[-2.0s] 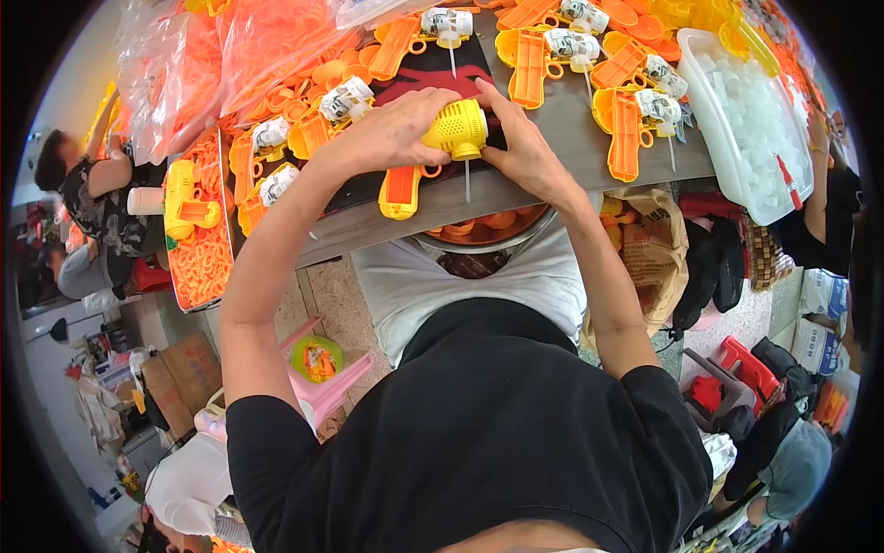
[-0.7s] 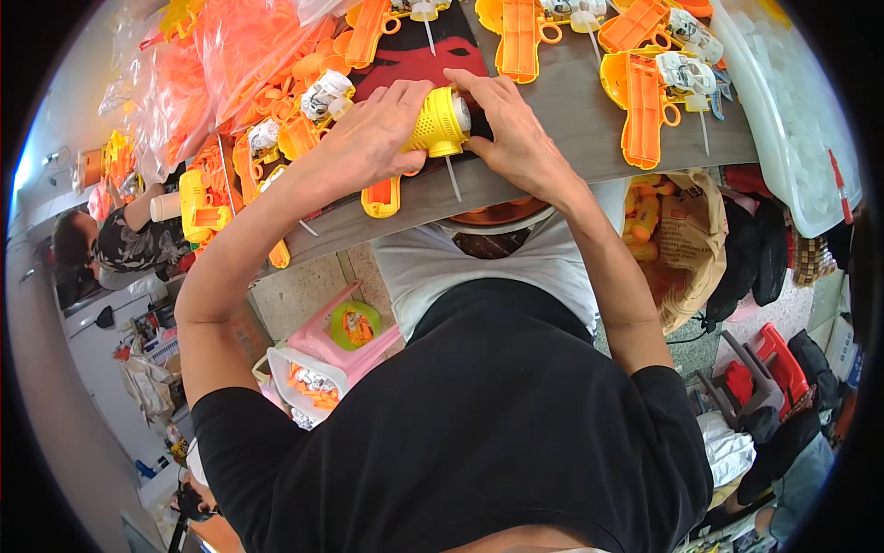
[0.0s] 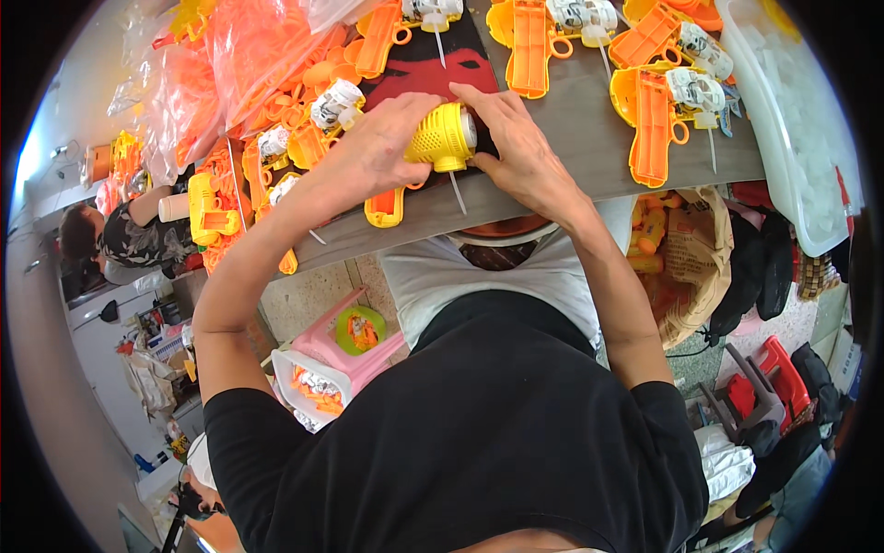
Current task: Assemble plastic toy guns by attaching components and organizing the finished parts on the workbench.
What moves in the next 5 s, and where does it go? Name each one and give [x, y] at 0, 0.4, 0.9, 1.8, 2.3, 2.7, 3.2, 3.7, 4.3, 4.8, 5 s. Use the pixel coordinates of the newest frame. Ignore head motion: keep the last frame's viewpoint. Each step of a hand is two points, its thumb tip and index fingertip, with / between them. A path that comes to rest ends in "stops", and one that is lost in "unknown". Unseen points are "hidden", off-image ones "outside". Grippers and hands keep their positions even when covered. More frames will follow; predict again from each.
toy gun body with orange grip and white motor: [392, 188] [391, 181] [396, 169] [409, 149] [407, 139] [407, 139] [389, 178] stops
yellow toy gun shell half: [439, 135] [438, 126] [425, 113] outside hidden hidden hidden hidden hidden hidden hidden
yellow toy gun shell half: hidden hidden hidden hidden outside [411, 36] [440, 126] stops
left hand: [422, 165]/[439, 103] [422, 159]/[443, 93] [410, 148]/[427, 73] unknown
right hand: [480, 153]/[453, 86] [479, 148]/[463, 100] [481, 151]/[470, 112] [475, 163]/[462, 120] [463, 32]/outside [437, 46]/[462, 37] [484, 141]/[472, 72] [473, 145]/[455, 66] [473, 144]/[454, 68] [474, 145]/[457, 76] [473, 145]/[456, 78]

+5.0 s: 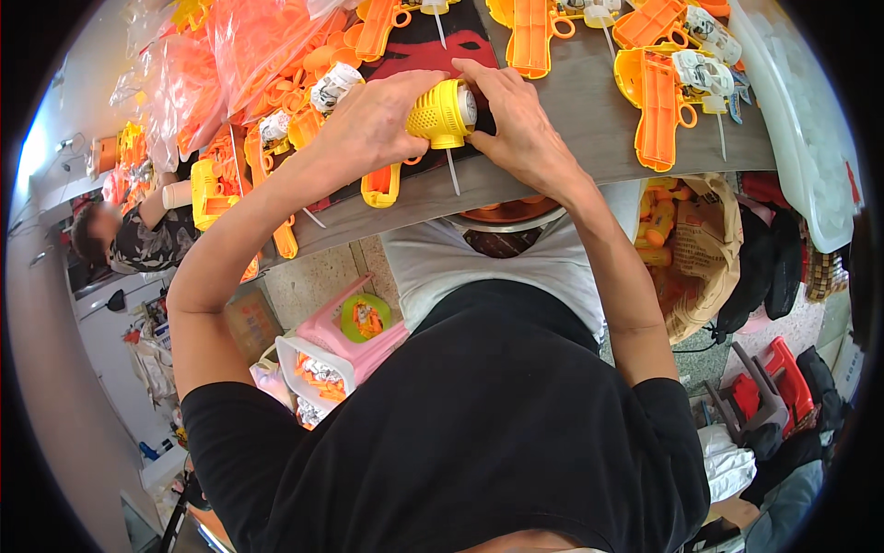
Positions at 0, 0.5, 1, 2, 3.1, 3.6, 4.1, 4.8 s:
toy gun body with orange grip and white motor: [389, 169] [387, 171] [386, 172] [380, 183] [414, 137] [416, 151] [417, 160] [391, 169]
yellow toy gun shell half: [435, 113] [439, 114] [439, 115] [445, 131] [417, 118] [419, 134] [420, 146] [395, 154]
left hand: [418, 140]/[441, 76] [418, 140]/[442, 76] [422, 142]/[447, 75] [416, 159]/[452, 95] [395, 158]/[374, 76] [409, 171]/[385, 107] [430, 186]/[407, 126] [395, 198]/[360, 130]
right hand: [476, 131]/[457, 63] [474, 133]/[455, 69] [476, 134]/[457, 69] [482, 101]/[477, 93] [460, 157]/[466, 89] [473, 166]/[465, 91] [443, 140]/[433, 116] [434, 187]/[427, 105]

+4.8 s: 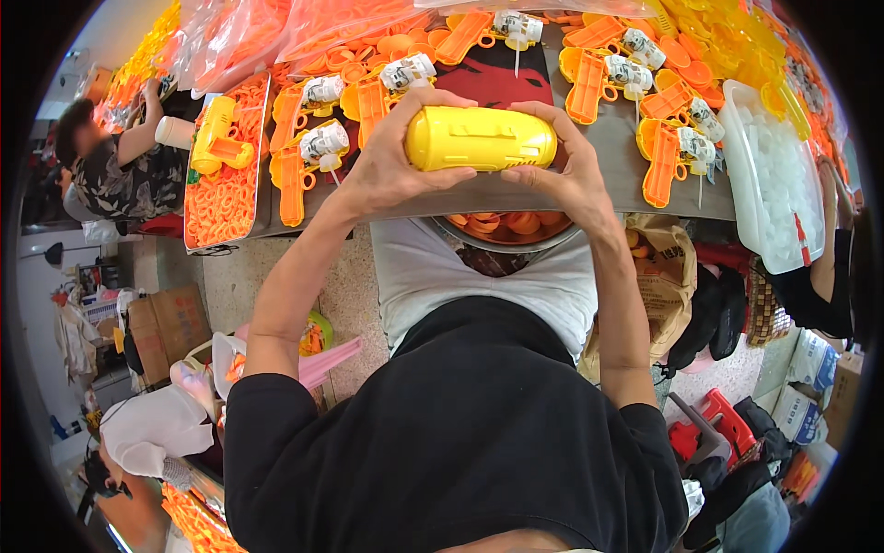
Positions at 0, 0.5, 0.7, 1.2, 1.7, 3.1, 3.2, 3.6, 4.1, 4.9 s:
toy gun body with orange grip and white motor: [481, 147] [463, 92] [435, 102] [419, 129] [403, 138] [439, 138] [430, 136] [423, 129] [417, 132] [433, 132]
yellow toy gun shell half: [481, 138] [447, 80] [417, 92] [407, 133] [385, 136] [431, 148] [425, 146] [412, 128] [409, 131] [416, 115]
left hand: [469, 174]/[463, 106] [472, 137]/[457, 67] [453, 135]/[436, 79] [423, 159]/[426, 76] [422, 147]/[403, 76] [457, 176]/[444, 98] [447, 165]/[435, 102] [442, 155]/[430, 86] [424, 164]/[412, 82] [426, 138]/[423, 76]
right hand: [502, 176]/[514, 110] [515, 122]/[535, 44] [517, 157]/[515, 104] [498, 169]/[495, 124] [506, 182]/[495, 143] [468, 154]/[476, 111] [480, 160]/[492, 103] [504, 181]/[511, 138] [498, 182]/[508, 136] [498, 183]/[493, 158]

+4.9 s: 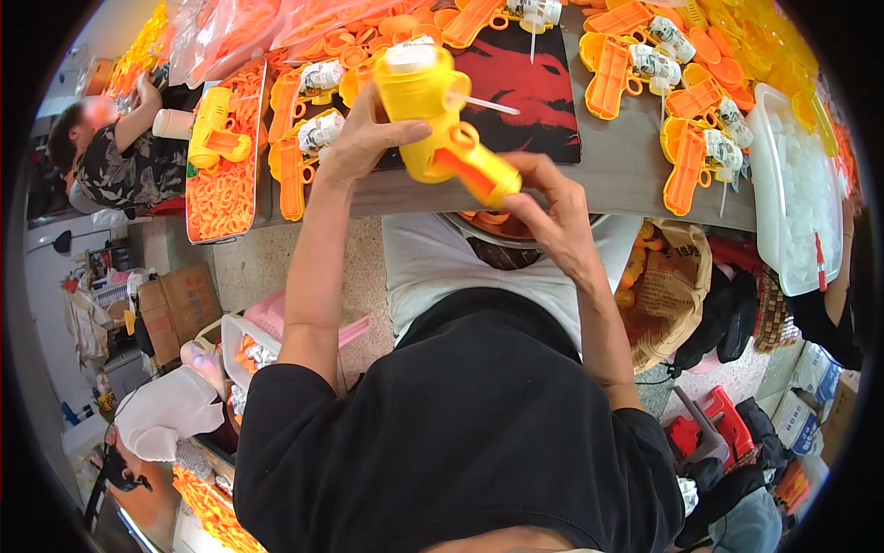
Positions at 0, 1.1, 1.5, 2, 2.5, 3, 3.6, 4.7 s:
toy gun body with orange grip and white motor: [439, 124] [461, 138] [476, 125] [498, 116] [481, 105] [510, 112] stops
yellow toy gun shell half: [420, 108] [491, 111] [467, 107] [323, 152] [534, 146] [652, 58] [656, 65] hidden
left hand: [430, 135]/[429, 63] [502, 126]/[580, 118] [458, 122]/[500, 87] [311, 179]/[271, 186] [490, 185]/[464, 142] [501, 174]/[495, 121] [505, 180]/[490, 120] [500, 192]/[488, 126]
right hand: [509, 185]/[504, 155] [548, 113]/[532, 100] [547, 114]/[535, 100] [558, 123]/[572, 94] [629, 181]/[602, 153] [682, 142]/[684, 111] [685, 149]/[681, 114] outside

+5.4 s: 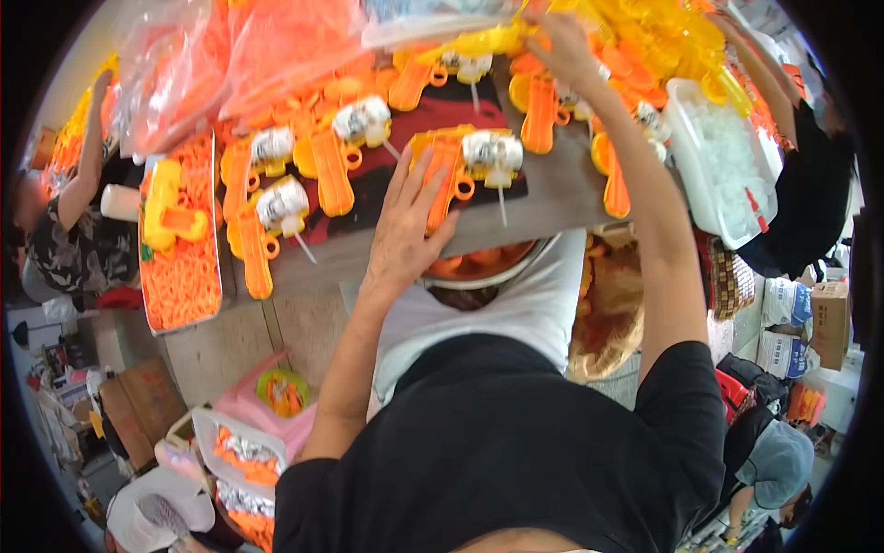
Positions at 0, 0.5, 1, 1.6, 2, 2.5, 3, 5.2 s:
toy gun body with orange grip and white motor: [463, 159] [453, 166] [469, 168] [443, 192] [440, 192] [419, 171] stops
yellow toy gun shell half: [477, 41] [455, 60] [439, 119] [470, 160] [471, 160] [444, 147] stops
yellow toy gun shell half: hidden outside [534, 82] stops
left hand: [452, 209]/[445, 159] [439, 227]/[432, 179] [406, 150]/[366, 92] [455, 165]/[455, 110] [476, 178]/[491, 123] outside outside outside
right hand: [520, 42]/[523, 16] [496, 37]/[495, 37] [459, 72]/[452, 76] [518, 179]/[521, 145] [539, 190]/[534, 154] [628, 88]/[611, 51] outside outside

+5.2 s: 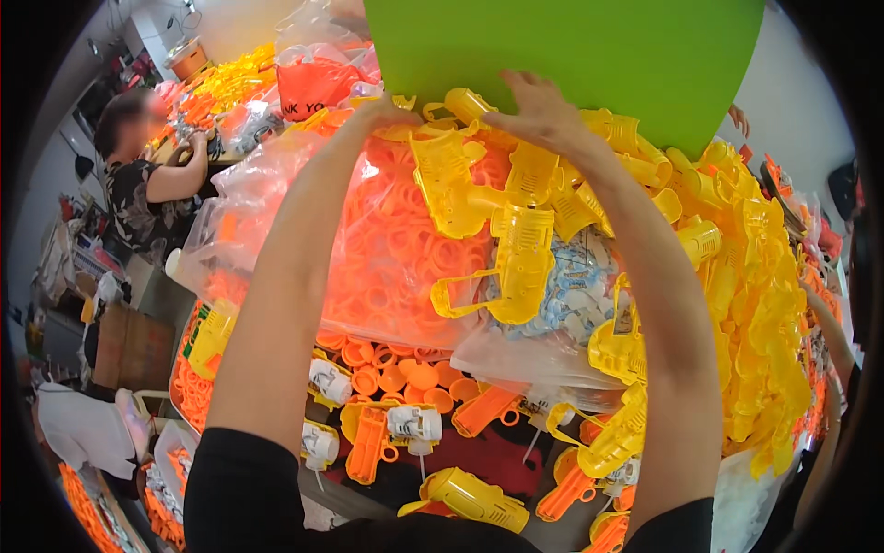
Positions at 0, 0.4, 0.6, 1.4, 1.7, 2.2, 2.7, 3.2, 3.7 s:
large bunch of yellow shells: [483, 159] [454, 163] [449, 164] [726, 227] [728, 227] [680, 230] stops
small bunch of yellow shells: hidden hidden hidden [382, 108] [382, 108] [382, 108] [407, 106] [542, 72] [738, 166]
left hand: [427, 123]/[401, 84] [382, 112]/[349, 84] [360, 92]/[324, 69] [703, 228]/[711, 168] [732, 170]/[732, 142] [352, 94]/[327, 82] [391, 87]/[390, 76] [495, 21]/[495, 23] [589, 181]/[600, 109]
right hand: [481, 118]/[503, 64] [447, 145]/[452, 118] [478, 144]/[476, 112] [750, 178]/[745, 149] [764, 183]/[770, 167] [630, 87]/[624, 71] [443, 133]/[454, 136] [590, 75]/[599, 53] [761, 172]/[773, 164]

